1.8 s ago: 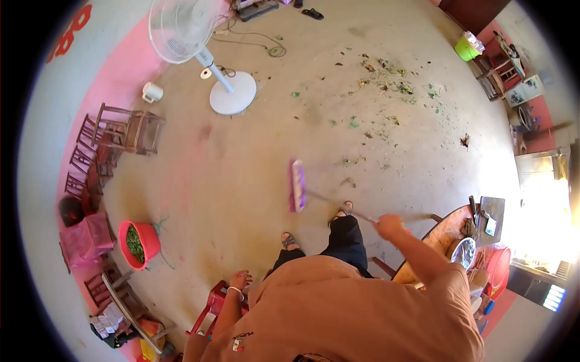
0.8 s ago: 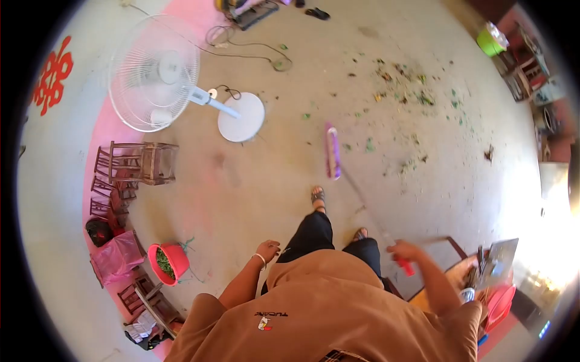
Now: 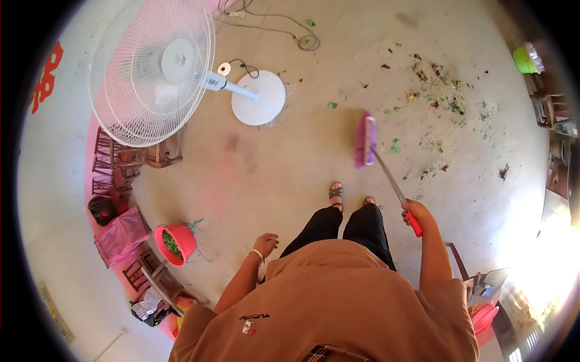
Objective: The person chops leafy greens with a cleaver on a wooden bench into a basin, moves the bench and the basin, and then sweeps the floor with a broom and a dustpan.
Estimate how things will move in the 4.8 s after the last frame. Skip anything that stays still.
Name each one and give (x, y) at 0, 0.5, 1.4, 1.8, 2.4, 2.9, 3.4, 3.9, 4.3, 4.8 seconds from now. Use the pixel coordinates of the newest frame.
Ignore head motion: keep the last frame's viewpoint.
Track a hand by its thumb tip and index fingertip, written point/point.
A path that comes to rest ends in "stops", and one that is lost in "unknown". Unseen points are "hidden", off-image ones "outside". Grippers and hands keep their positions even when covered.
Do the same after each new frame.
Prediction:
purple broom with red grip: (382, 165) (340, 122) (333, 45) (284, 35) (324, 47) (380, 72) (337, 12) (356, 27) (368, 53) (374, 62)
left hand: (275, 240)/(277, 238) (295, 220)/(296, 216) (294, 151)/(295, 149) (256, 161)/(259, 162) (274, 110)/(277, 110) (297, 118)/(298, 120) (307, 61)/(307, 64) (295, 20)/(295, 23) (307, 41)/(305, 40) (333, 29)/(336, 27)
right hand: (400, 205)/(401, 206) (372, 168)/(369, 164) (367, 85)/(361, 84) (295, 55)/(294, 58) (332, 72)/(333, 76) (394, 105)/(393, 108) (369, 41)/(368, 43) (361, 43)/(365, 49) (367, 59)/(372, 70) (351, 64)/(349, 64)

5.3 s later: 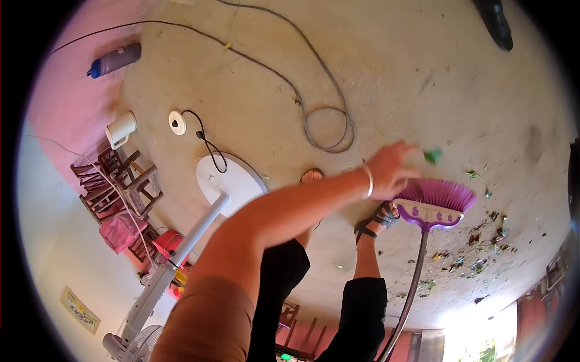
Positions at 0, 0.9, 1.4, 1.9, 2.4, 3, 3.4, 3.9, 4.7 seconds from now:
purple broom with red grip: (422, 249) (421, 253) (421, 255) (394, 331) (124, 314) outside outside outside outside
long black power cable: (304, 109) (298, 113) (298, 139) (73, 130) (39, 206) (106, 168) (224, 268) stops
large green leaf scrap: (432, 156) (454, 192) (454, 192) (454, 192) (454, 192) (454, 192) (454, 192) hidden hidden
left hand: (400, 166)/(412, 152) (336, 165)/(331, 155) (337, 172)/(333, 167) unknown
right hand: (389, 209)/(389, 203) (398, 212)/(396, 205) (392, 228)/(393, 222) outside outside outside outside outside outside

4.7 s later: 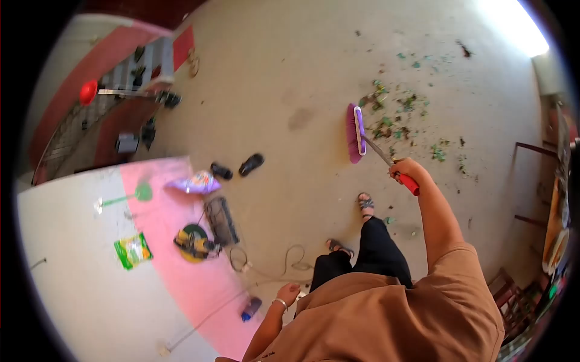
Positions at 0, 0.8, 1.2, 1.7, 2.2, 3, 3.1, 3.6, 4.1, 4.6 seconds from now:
purple broom with red grip: (373, 147) (409, 272) (398, 209) (380, 261) (394, 200) (418, 263) (434, 247) (476, 268) (490, 283) (535, 212)
left hand: (299, 288)/(298, 286) (304, 164)/(305, 162) (276, 123)/(278, 119) (323, 124)/(324, 123) (298, 115)/(301, 113) (359, 151)/(359, 146) (377, 164)/(377, 159) (426, 169)/(424, 162) (462, 167)/(458, 166) (505, 206)/(504, 206)
right hand: (389, 172)/(390, 177) (369, 286)/(366, 288) (364, 223)/(363, 226) (344, 260)/(345, 257) (356, 225)/(356, 223) (385, 264)/(383, 265) (399, 264)/(398, 266) (438, 290)/(437, 291) (480, 277)/(480, 278) (520, 261)/(518, 256)

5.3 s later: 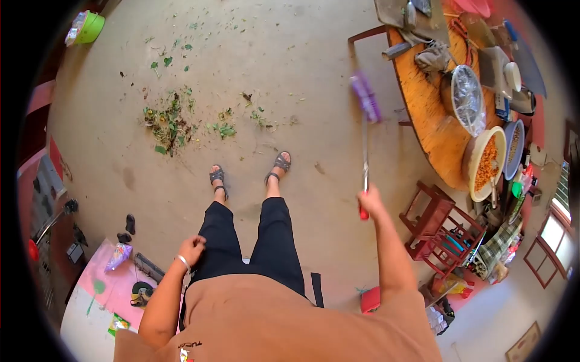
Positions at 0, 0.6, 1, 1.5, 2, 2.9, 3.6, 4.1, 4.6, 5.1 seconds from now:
purple broom with red grip: (365, 131) (329, 157) (190, 168) (227, 208) (170, 169) (243, 49) outside outside outside hidden
left hand: (201, 244)/(203, 243) (189, 237)/(192, 235) (173, 241)/(176, 239) (151, 243)/(153, 240) (139, 240)/(142, 238) (153, 146)/(158, 143) (130, 88)/(134, 88) outside outside outside
right hand: (361, 194)/(364, 189) (305, 209)/(308, 211) (223, 246)/(229, 244) (229, 245)/(230, 249) (204, 235)/(209, 239) (278, 128)/(282, 129) (266, 2)/(268, 2) outside outside unknown

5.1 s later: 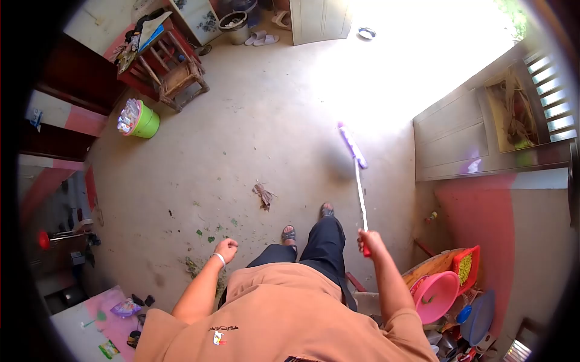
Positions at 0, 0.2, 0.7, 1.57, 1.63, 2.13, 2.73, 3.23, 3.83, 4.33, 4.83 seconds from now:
purple broom with red grip: (358, 176) (388, 146) (337, 151) (316, 129) (306, 130) (283, 40) (255, 93) (219, 68) (217, 130) (268, 29) (307, 28)
left hand: (235, 249)/(237, 246) (218, 258)/(219, 257) (306, 168)/(308, 167) (280, 222)/(281, 221) (276, 205)/(277, 205) (251, 204)/(253, 205) (276, 120)/(277, 122) (296, 179)/(298, 182) (262, 216)/(260, 218) (229, 101)/(229, 106) outside
right hand: (359, 231)/(360, 237) (374, 185)/(375, 190) (384, 195)/(387, 198) (357, 170)/(359, 171) (357, 160)/(361, 161) (306, 65)/(311, 65) (305, 93)/(307, 93) (245, 77)/(247, 76) (255, 121)/(262, 118) (294, 41)/(299, 45) (310, 42)/(311, 46)

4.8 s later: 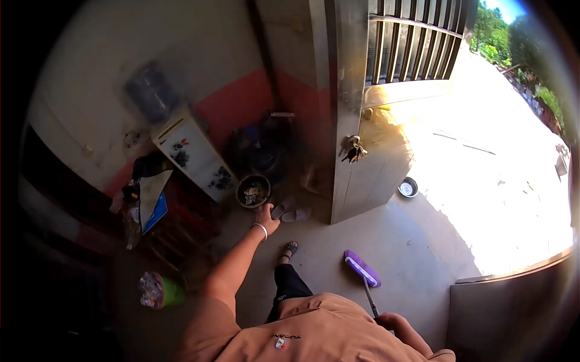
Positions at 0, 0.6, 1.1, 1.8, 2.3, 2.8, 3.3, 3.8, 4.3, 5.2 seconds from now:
purple broom with red grip: (366, 287) (323, 259) (301, 254) outside outside outside outside outside outside outside
pink long-handled dustpan: (310, 176) (310, 176) (312, 176) (286, 251) (296, 302) (312, 314) (313, 330) (302, 356) outside outside
left hand: (276, 220)/(271, 206) (292, 125)/(300, 117) (284, 148)/(283, 147) (274, 217)/(276, 213) (291, 290)/(293, 287) (314, 320)/(313, 315) (304, 351)/(307, 344) outside outside outside
right hand: (372, 328)/(373, 328) (293, 288)/(294, 297) (272, 261)/(269, 263) outside outside outside outside outside outside outside

